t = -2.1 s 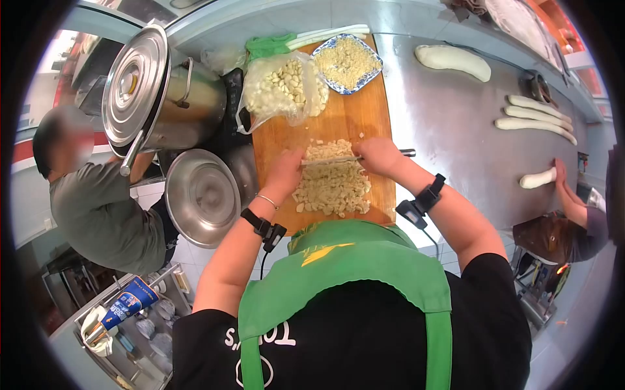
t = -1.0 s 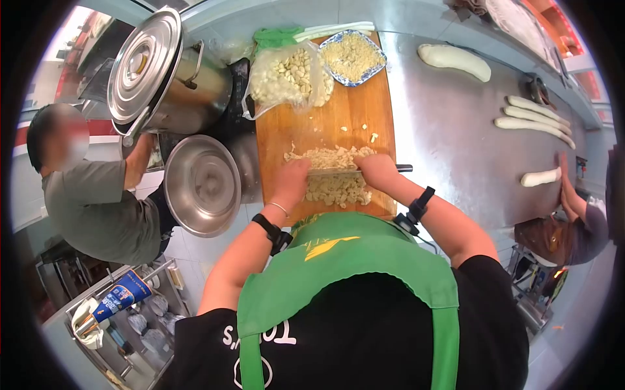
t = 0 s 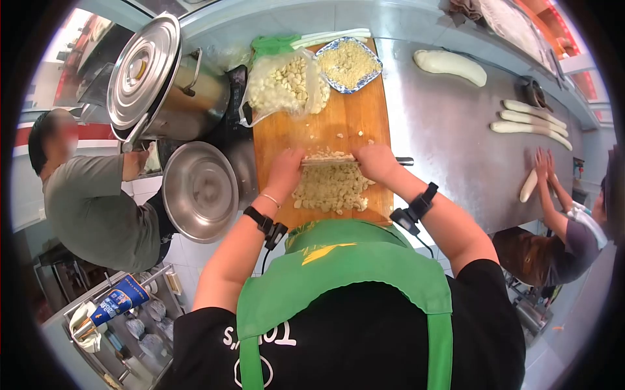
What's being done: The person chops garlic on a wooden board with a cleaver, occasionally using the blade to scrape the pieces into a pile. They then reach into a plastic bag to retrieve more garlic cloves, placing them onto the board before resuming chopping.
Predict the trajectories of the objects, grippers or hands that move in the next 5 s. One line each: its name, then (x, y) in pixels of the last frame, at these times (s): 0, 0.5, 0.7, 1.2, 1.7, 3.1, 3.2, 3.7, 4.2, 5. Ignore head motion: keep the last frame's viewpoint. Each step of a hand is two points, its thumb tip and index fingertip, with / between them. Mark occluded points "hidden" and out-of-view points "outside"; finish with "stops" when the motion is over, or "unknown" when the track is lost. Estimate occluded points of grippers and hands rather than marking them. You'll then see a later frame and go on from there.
cleaver with black handle: (337, 161) (336, 155) (336, 152) (336, 170) (334, 185) (327, 189) (324, 188) (322, 178) (324, 166) (334, 183)
left hand: (300, 162)/(302, 156) (299, 157)/(301, 153) (300, 154)/(302, 149) (300, 169)/(302, 165) (297, 191)/(299, 184) (291, 196)/(292, 191) (290, 194)/(291, 189) (286, 182)/(288, 179) (288, 172)/(288, 166) (300, 186)/(301, 180)
right hand: (362, 159)/(358, 156) (361, 156)/(359, 154) (363, 154)/(360, 151) (364, 169)/(361, 168) (358, 186)/(355, 182) (355, 189)/(352, 187) (351, 185)/(349, 183) (350, 176)/(347, 175) (353, 163)/(349, 160) (361, 181)/(359, 180)

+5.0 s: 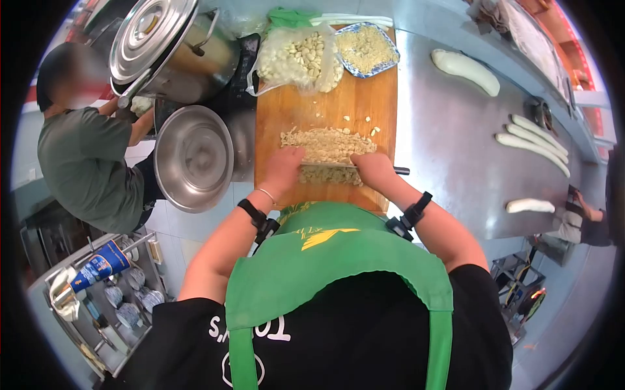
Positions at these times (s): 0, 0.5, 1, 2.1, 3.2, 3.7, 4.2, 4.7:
cleaver with black handle: (335, 165) (339, 163) (337, 158) (339, 166) (327, 189) (335, 166) (320, 156) (319, 150)
left hand: (300, 163)/(302, 157) (302, 161)/(305, 154) (302, 161)/(305, 155) (300, 165)/(304, 158) (292, 187)/(295, 180) (298, 165)/(301, 161) (293, 157)/(291, 153) (291, 151)/(291, 148)
right hand: (363, 167)/(361, 165) (367, 165)/(364, 162) (368, 166)/(365, 163) (366, 170)/(364, 169) (357, 193)/(356, 190) (359, 174)/(358, 171) (353, 168)/(354, 167) (351, 162)/(349, 160)

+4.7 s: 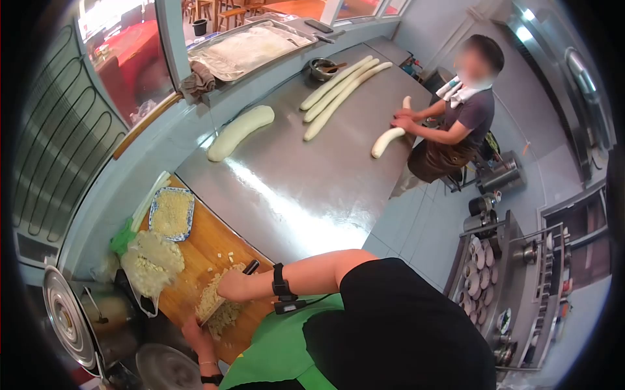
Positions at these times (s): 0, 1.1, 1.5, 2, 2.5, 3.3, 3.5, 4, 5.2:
cleaver with black handle: (215, 308) (246, 272) (215, 296) (206, 309) (206, 307) (203, 275) (209, 290) (215, 280) (207, 317)
left hand: (205, 325)/(202, 324) (215, 344)/(216, 340) (215, 356)/(216, 353) (218, 364)/(219, 363) outside/(243, 389) (232, 352)/(232, 351) (235, 375)/(234, 374) outside outside
right hand: (237, 294)/(235, 293) (268, 289)/(269, 285) (242, 311)/(243, 307) (238, 319)/(237, 316) (237, 315)/(237, 312) (234, 286)/(231, 283) (237, 302)/(238, 301) (243, 287)/(242, 284) (235, 319)/(236, 316)

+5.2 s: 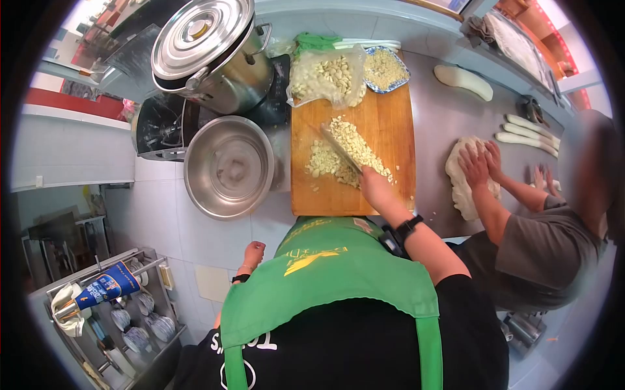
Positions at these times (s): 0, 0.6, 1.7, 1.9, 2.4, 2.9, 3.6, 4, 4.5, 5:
cleaver with black handle: (343, 152) (334, 155) (344, 153) (348, 149) (356, 147) (360, 148) (415, 189) (379, 154) (352, 147) (343, 152)
left hand: (264, 245)/(264, 246) (262, 249)/(262, 250) (262, 252)/(262, 253) (263, 248)/(262, 249) (280, 255)/(281, 257) (275, 250)/(270, 250) (268, 244)/(263, 244) (263, 238)/(257, 237) (268, 233)/(262, 240) (271, 230)/(267, 240)
right hand: (363, 176)/(365, 175) (354, 179)/(358, 177) (362, 179)/(366, 175) (364, 178)/(368, 175) (371, 177)/(376, 173) (376, 176)/(381, 173) (411, 213)/(414, 213) (372, 184)/(373, 184) (367, 176)/(371, 175) (364, 177)/(367, 176)

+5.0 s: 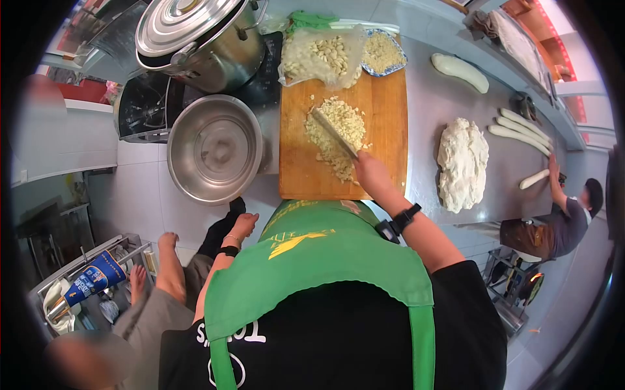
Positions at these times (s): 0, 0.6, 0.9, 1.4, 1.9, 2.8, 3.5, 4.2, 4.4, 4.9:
cleaver with black handle: (336, 135) (343, 129) (349, 124) (340, 117) (342, 133) (332, 150) (329, 162) (337, 162) (338, 150) (340, 134)
left hand: (258, 214)/(254, 224) (263, 224)/(259, 223) (260, 218)/(260, 223) (261, 228)/(261, 230) (261, 221)/(262, 223) (259, 223)/(260, 223) stops
right hand: (357, 162)/(360, 161) (364, 154)/(368, 153) (372, 148)/(374, 146) (371, 128)/(369, 124) (366, 152)/(370, 150) (358, 172)/(362, 170) (357, 178)/(359, 175) (368, 170)/(369, 167) (365, 160)/(368, 158) (365, 156)/(368, 154)

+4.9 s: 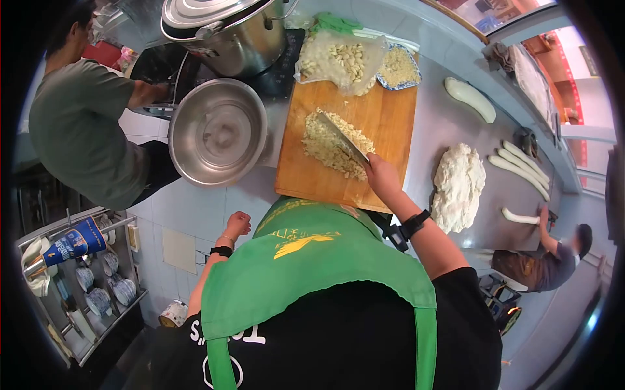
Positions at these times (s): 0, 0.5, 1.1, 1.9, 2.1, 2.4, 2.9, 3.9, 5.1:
cleaver with black handle: (345, 138) (353, 137) (360, 141) (376, 150) (361, 144) (354, 139) (343, 138) (330, 150) (329, 156)
left hand: (248, 218)/(249, 218) (249, 215)/(249, 215) (250, 215)/(251, 216) (248, 216)/(249, 216) (248, 215)/(249, 215) (255, 217)/(256, 219) (258, 226)/(256, 226) (248, 221)/(249, 221) (251, 226)/(252, 225)
right hand: (366, 164)/(368, 163) (369, 166)/(373, 165) (373, 169)/(377, 166) (370, 180)/(372, 181) (366, 173)/(370, 171) (360, 169)/(365, 169) (353, 167)/(357, 165) (345, 179)/(350, 176) (348, 185)/(351, 182)

